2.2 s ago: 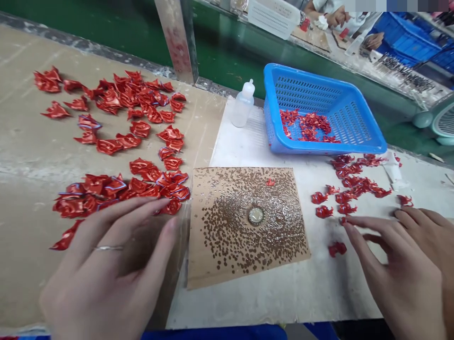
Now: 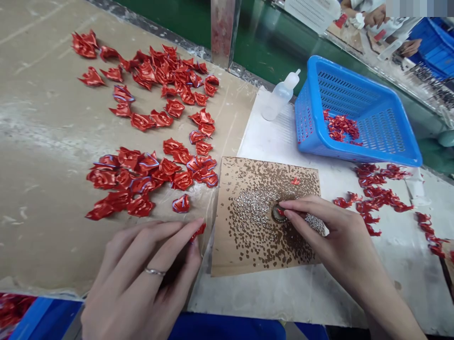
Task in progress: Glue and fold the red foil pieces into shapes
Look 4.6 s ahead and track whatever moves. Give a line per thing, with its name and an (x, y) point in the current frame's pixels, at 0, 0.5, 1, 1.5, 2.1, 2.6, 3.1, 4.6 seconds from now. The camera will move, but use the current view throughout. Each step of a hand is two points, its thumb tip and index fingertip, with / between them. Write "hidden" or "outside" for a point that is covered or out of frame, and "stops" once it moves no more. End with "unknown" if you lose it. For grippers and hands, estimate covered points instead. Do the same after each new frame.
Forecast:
red foil piece with blue stripe: (199, 230) (202, 228) (205, 224) (201, 220) (195, 219) (190, 218) (216, 227) (270, 239)
small red foil piece: (282, 210) (285, 211) (313, 229) (313, 227) (303, 232) (333, 237) (323, 244) (285, 238)
left hand: (187, 236)/(208, 212) (188, 238)/(209, 214) (190, 236)/(206, 226) (199, 232)/(201, 213) unknown
right hand: (288, 211)/(275, 212) (290, 211)/(279, 210) (311, 224)/(305, 218) (313, 221)/(297, 216) (299, 226)/(300, 217) (335, 228)/(321, 222) (326, 235)/(319, 232) (287, 242)/(293, 233)

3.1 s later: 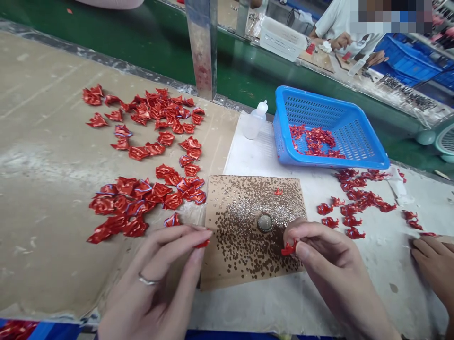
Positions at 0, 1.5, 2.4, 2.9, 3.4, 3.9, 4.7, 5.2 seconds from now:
red foil piece with blue stripe: (202, 243) (252, 249) (360, 228) (363, 232) stops
small red foil piece: (289, 249) (264, 247) (341, 235) (370, 231) stops
red foil piece with blue stripe: (172, 221) (172, 221) (172, 221) (177, 226) (181, 231) (178, 246) stops
small red foil piece: hidden (348, 258) (348, 258) (342, 252) hidden hidden (266, 224) (265, 226)
left hand: (199, 248)/(212, 235) (242, 262)/(252, 265) unknown
right hand: (291, 241)/(287, 239) (265, 251)/(266, 242) (358, 237)/(360, 239) (346, 259)/(341, 254) (340, 263)/(331, 254) (345, 262)/(332, 250) (277, 221)/(276, 224) (275, 222)/(273, 227)

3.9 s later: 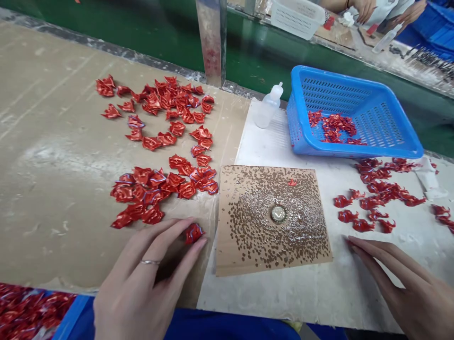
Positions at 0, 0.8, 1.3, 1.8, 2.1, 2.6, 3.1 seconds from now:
red foil piece with blue stripe: (193, 232) (193, 231) (194, 233) (221, 234) (258, 240) (281, 241) (280, 242)
small red foil piece: hidden (280, 214) (280, 216) (281, 214) (300, 227) (300, 245) (291, 244)
left hand: (194, 237)/(194, 219) (188, 242)/(196, 220) (188, 246)/(197, 222) (215, 244)/(222, 228) (251, 250)/(256, 235) (272, 248)/(275, 250) (274, 247)/(274, 254)
right hand: (363, 255)/(349, 243) (291, 212)/(291, 215) (289, 213)/(288, 218) (291, 212)/(295, 215) (302, 218)/(318, 222) (304, 240)/(327, 249) (295, 243)/(312, 249)

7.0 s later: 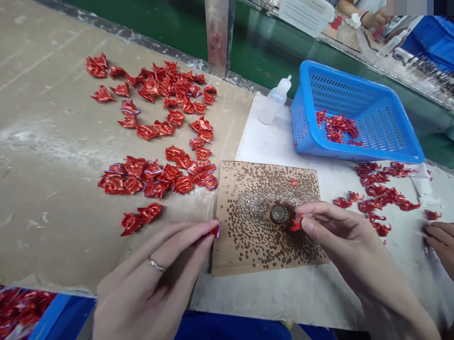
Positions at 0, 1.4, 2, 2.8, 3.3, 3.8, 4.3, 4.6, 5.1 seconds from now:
red foil piece with blue stripe: hidden (271, 242) (296, 249) (370, 240) (370, 240) (370, 240) hidden hidden hidden
small red foil piece: (297, 224) (283, 241) (307, 249) (380, 243) (380, 243) (380, 243) hidden hidden hidden
red foil piece with blue stripe: (151, 212) (151, 212) (151, 212) (151, 212) (151, 212) (148, 212) (182, 230) (182, 230) (193, 232)
small red foil piece: hidden (373, 264) (372, 264) (371, 264) (365, 261) (358, 259) (325, 233) (286, 212) (279, 214)
right hand: (294, 218)/(292, 213) (285, 245)/(287, 245) (316, 248)/(326, 249) (383, 263)/(370, 264) unknown

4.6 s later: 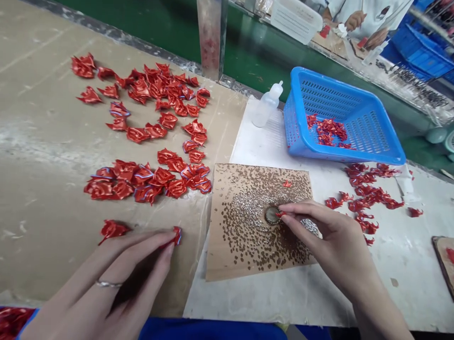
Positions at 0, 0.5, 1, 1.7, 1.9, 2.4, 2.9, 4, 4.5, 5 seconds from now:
red foil piece with blue stripe: (175, 236) (186, 237) (199, 239) (271, 245) (273, 245) (274, 243) (275, 246) (377, 232) hidden hidden
small red foil piece: (279, 214) (273, 216) (278, 217) (301, 244) (292, 246) (292, 244) (293, 246) hidden hidden hidden
right hand: (285, 215)/(277, 213) (282, 216)/(272, 215) (282, 218)/(278, 214) (299, 242)/(304, 235) (291, 249)/(297, 241) (287, 246)/(291, 239) (289, 247)/(290, 243) (402, 232)/(390, 225) (397, 234)/(390, 228) (396, 232)/(388, 226)

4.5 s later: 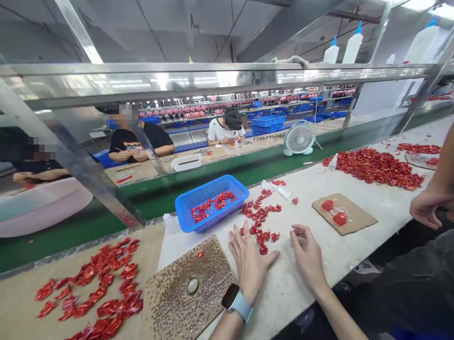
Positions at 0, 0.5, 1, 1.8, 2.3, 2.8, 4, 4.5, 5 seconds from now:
small translucent glue bottle: (171, 224) (171, 224) (171, 224) (174, 223) (170, 282) (181, 278) (181, 281) (179, 279) hidden
left hand: (268, 242)/(248, 222) (276, 222)/(263, 210) (271, 224)/(254, 211) (177, 218)/(172, 213) (160, 288)/(172, 269) (155, 298)/(180, 268) (149, 304)/(178, 273) (158, 291)/(181, 265) unknown
right hand: (291, 227)/(292, 224) (292, 226)/(293, 223) (296, 227)/(296, 227) (297, 237)/(303, 236) unknown

